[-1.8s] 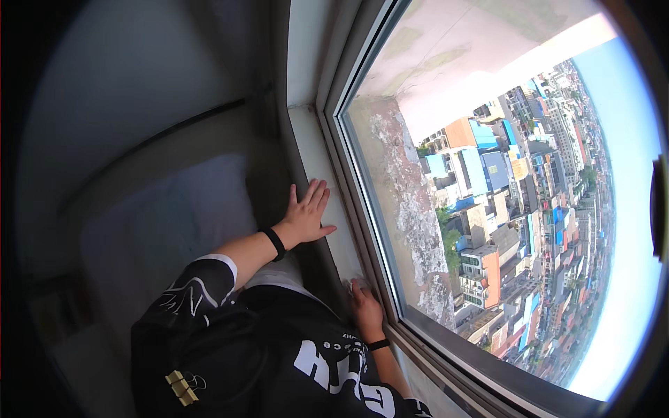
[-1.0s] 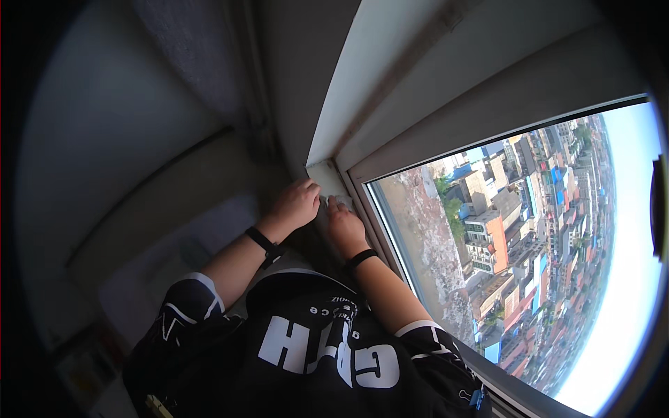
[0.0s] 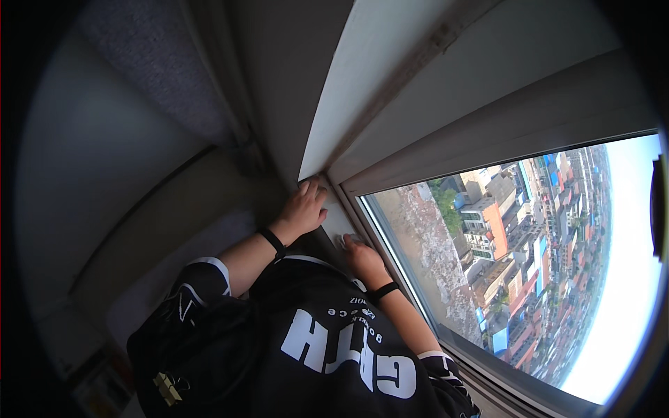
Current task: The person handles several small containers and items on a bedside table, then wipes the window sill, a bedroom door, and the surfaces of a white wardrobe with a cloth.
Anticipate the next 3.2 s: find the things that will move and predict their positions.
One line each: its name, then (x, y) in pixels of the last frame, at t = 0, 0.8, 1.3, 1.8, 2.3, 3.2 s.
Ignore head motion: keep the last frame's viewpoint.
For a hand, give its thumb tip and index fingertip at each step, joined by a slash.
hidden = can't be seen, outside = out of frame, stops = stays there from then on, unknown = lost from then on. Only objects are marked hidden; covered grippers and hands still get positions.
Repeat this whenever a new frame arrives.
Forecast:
light grey cleaning cloth: (345, 241) (318, 182) (367, 287) (396, 324) (323, 221) hidden
left hand: (326, 212)/(325, 192) (296, 239)/(292, 219) (344, 274)/(348, 252) (338, 290)/(350, 258) (304, 262)/(299, 254) (280, 200)/(267, 196)
right hand: (350, 252)/(346, 237) (311, 196)/(314, 184) (372, 292)/(371, 287) (396, 330)/(398, 328) (321, 232)/(323, 226) (335, 226)/(342, 221)

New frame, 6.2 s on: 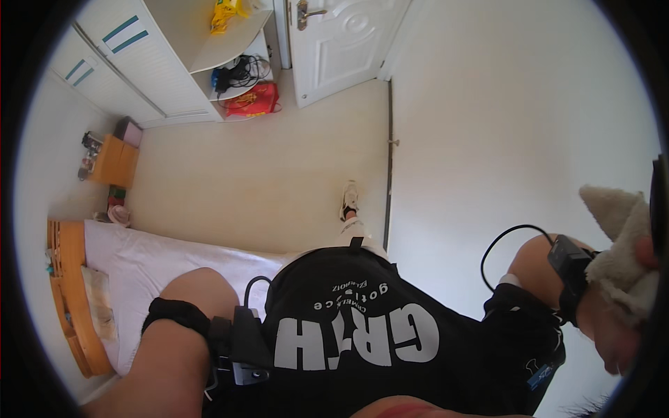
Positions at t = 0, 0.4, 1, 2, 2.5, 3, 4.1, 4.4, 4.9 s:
light grey cleaning cloth: hidden (548, 2) hidden outside outside outside hidden hidden outside
white panelled room door: (343, 42) (343, 42) (343, 42) (343, 42) (343, 42) (343, 42) outside stops

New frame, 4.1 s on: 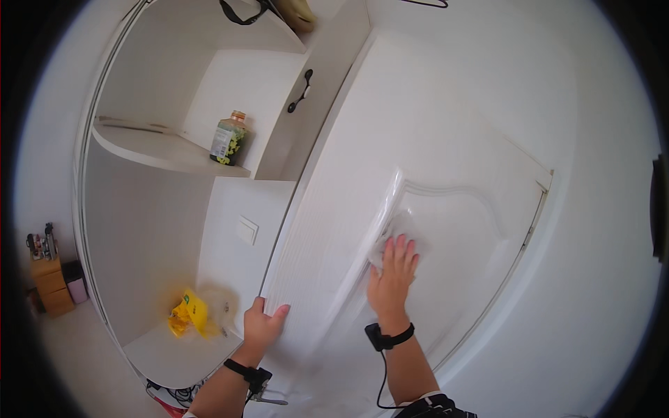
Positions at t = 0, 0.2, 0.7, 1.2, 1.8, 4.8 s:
light grey cleaning cloth: (399, 238) (473, 175) (310, 240) (405, 108) (327, 253) hidden
white panelled room door: (402, 282) (407, 276) (407, 281) (392, 300) (403, 298) hidden
left hand: (284, 305)/(268, 303) (298, 306)/(279, 305) (296, 301)/(277, 302) (300, 310)/(278, 312) (303, 304)/(281, 303) unknown
right hand: (375, 266)/(390, 240) (456, 173)/(475, 161) (297, 260)/(295, 226) (369, 105)/(391, 84) (304, 263)/(312, 235) (86, 196)/(92, 189)

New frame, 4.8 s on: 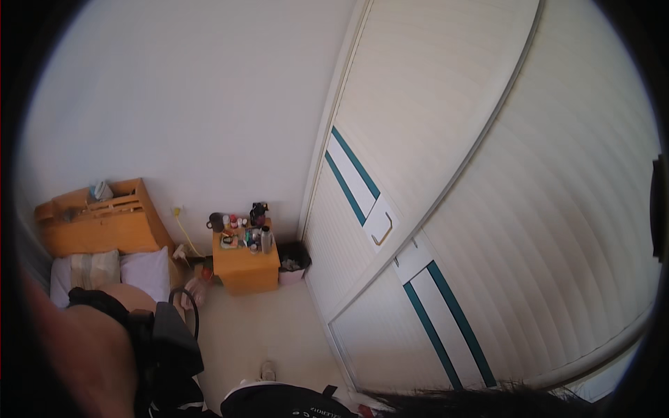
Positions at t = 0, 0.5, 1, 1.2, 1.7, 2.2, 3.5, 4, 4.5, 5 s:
light grey cleaning cloth: hidden (587, 301) (472, 265) (478, 289) (562, 296) (546, 258) outside hidden hidden hidden
right hand: outside (581, 295)/(606, 293) (452, 271)/(468, 258) (457, 290)/(472, 278) (539, 284)/(564, 295) (515, 268)/(531, 243) (551, 415)/outside unknown

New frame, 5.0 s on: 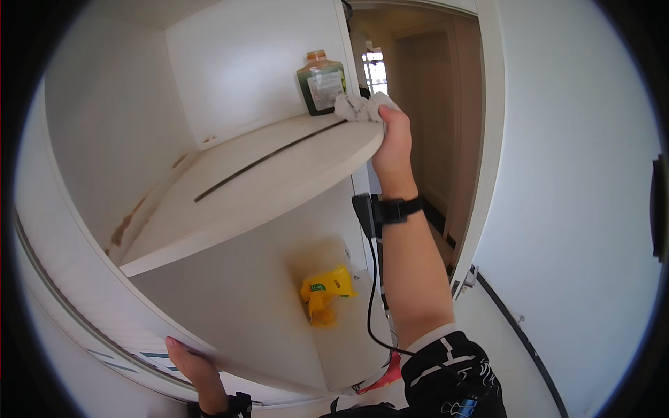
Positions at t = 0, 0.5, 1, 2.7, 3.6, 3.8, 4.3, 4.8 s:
light grey cleaning cloth: (364, 108) (191, 214) (187, 221) (305, 150) (224, 302) (206, 291) (255, 363) (283, 359)
thin dark stick: (271, 158) (141, 307) (170, 269) (154, 215) hidden hidden hidden hidden
left hand: (165, 339)/(176, 320) (168, 349)/(168, 339) (209, 336)/(183, 313) (160, 382)/(157, 390) (161, 340)/(171, 330) (160, 334)/(175, 323) (177, 355)/(207, 325) (183, 358)/(182, 325)
right hand: (384, 108)/(359, 103) (154, 259)/(167, 255) (159, 234)/(178, 247) (295, 176)/(324, 188) (221, 329)/(214, 283) (201, 315)/(204, 263) (245, 357)/(243, 341) (284, 374)/(281, 358)

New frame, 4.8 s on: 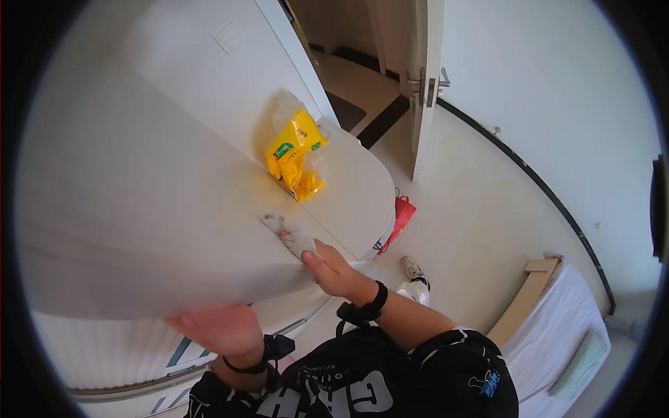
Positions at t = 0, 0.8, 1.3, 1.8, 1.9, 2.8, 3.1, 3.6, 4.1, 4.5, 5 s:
light grey cleaning cloth: (291, 236) (251, 229) (218, 194) (309, 237) (382, 288) outside outside outside outside outside outside
white panelled room door: (429, 73) (429, 73) (429, 73) (429, 73) (429, 73) (429, 73) outside outside outside outside outside
left hand: (177, 319)/(152, 275) (162, 342)/(150, 297) (167, 282)/(171, 270) (173, 267)/(172, 256) (166, 286)/(168, 278) outside outside outside (277, 2)/(264, 16) outside/(268, 6) outside
right hand: (303, 255)/(288, 237) (272, 257)/(249, 237) (231, 224)/(226, 232) (320, 251)/(317, 253) (360, 275)/(362, 281) outside outside outside outside outside outside

